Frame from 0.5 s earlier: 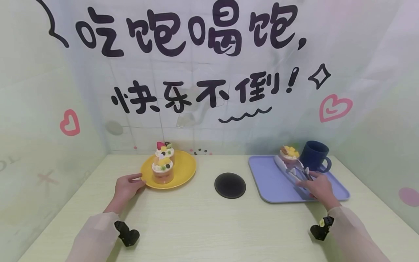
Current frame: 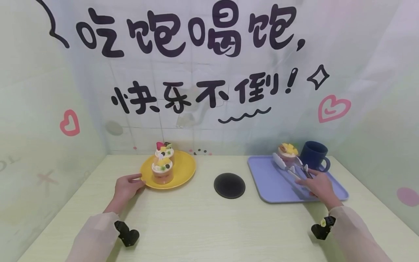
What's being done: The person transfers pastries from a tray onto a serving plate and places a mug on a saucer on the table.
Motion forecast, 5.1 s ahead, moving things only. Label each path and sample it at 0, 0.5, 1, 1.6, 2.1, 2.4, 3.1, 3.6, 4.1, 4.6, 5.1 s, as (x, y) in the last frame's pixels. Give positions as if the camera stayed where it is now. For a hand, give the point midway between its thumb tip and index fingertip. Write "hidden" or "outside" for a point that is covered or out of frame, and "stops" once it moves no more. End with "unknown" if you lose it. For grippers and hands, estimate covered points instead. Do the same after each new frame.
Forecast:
mango-topped cupcake: (288, 153) (287, 152) (283, 152) (277, 152) (273, 152) (269, 150) (262, 150) (256, 149) (251, 148) (246, 146) (242, 145)
white-tipped metal tongs: (301, 172) (299, 171) (297, 171) (292, 170) (289, 170) (284, 169) (278, 168) (273, 167) (269, 166) (264, 165) (259, 163)
right hand: (296, 175) (295, 175) (293, 175) (289, 175) (286, 174) (282, 173) (276, 171) (270, 170) (266, 169) (260, 167) (255, 165)

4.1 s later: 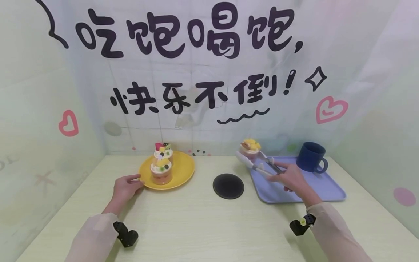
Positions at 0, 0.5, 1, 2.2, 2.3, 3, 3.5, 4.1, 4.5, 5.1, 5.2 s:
mango-topped cupcake: (250, 148) (245, 147) (240, 146) (219, 145) (217, 146) (207, 150) (196, 153) (187, 155) (185, 157) stops
white-tipped metal tongs: (267, 167) (262, 165) (257, 164) (235, 163) (234, 163) (224, 164) (214, 166) (206, 168) (204, 168) stops
right hand: (264, 169) (259, 168) (254, 166) (234, 164) (232, 165) (222, 166) (212, 168) (203, 168) (200, 169) stops

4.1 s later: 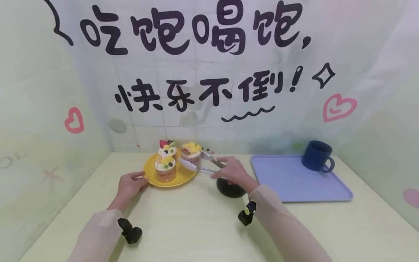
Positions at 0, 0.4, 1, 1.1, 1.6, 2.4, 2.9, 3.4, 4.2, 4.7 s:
mango-topped cupcake: (191, 153) (189, 155) (186, 156) (186, 156) (185, 157) stops
white-tipped metal tongs: (209, 166) (208, 166) (205, 166) (205, 166) (204, 166) (204, 166) (207, 167) (209, 168) (215, 168) (221, 168)
right hand: (207, 167) (204, 167) (202, 166) (202, 166) (200, 166) (202, 167) (205, 168) (207, 168) (214, 169) (221, 169)

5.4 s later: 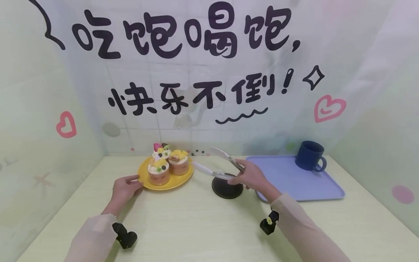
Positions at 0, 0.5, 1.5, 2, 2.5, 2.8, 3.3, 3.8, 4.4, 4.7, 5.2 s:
white-tipped metal tongs: (228, 169) (237, 171) (259, 173) (270, 174) (283, 176) (289, 178) (297, 183) (304, 185) (306, 188) stops
right hand: (226, 171) (236, 173) (258, 174) (268, 176) (281, 177) (286, 180) (294, 185) (302, 188) (303, 192) (303, 192) (305, 196)

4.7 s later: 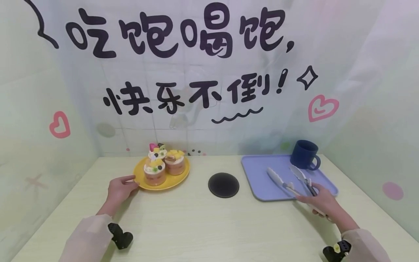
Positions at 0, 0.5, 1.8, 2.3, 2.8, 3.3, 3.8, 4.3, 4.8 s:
right hand: (297, 190) (299, 193) (310, 174) (313, 160) (309, 159) stops

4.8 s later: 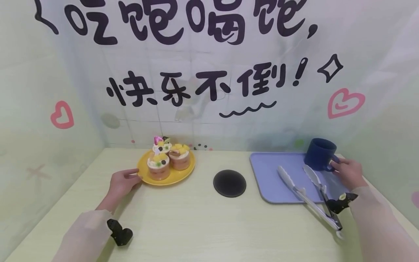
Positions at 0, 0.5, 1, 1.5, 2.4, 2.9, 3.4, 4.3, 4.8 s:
dark blue mug: (320, 154) (322, 156) (323, 155) (324, 151) (313, 153) (307, 152) (295, 156) (272, 158) (260, 162)
left hand: (134, 175) (134, 175) (134, 175) (134, 175) (147, 177) (171, 177) (197, 181) (210, 183) (210, 183)
right hand: (324, 162) (325, 161) (331, 157) (334, 154) (326, 154) (321, 154) (310, 157) (286, 159) (272, 162)

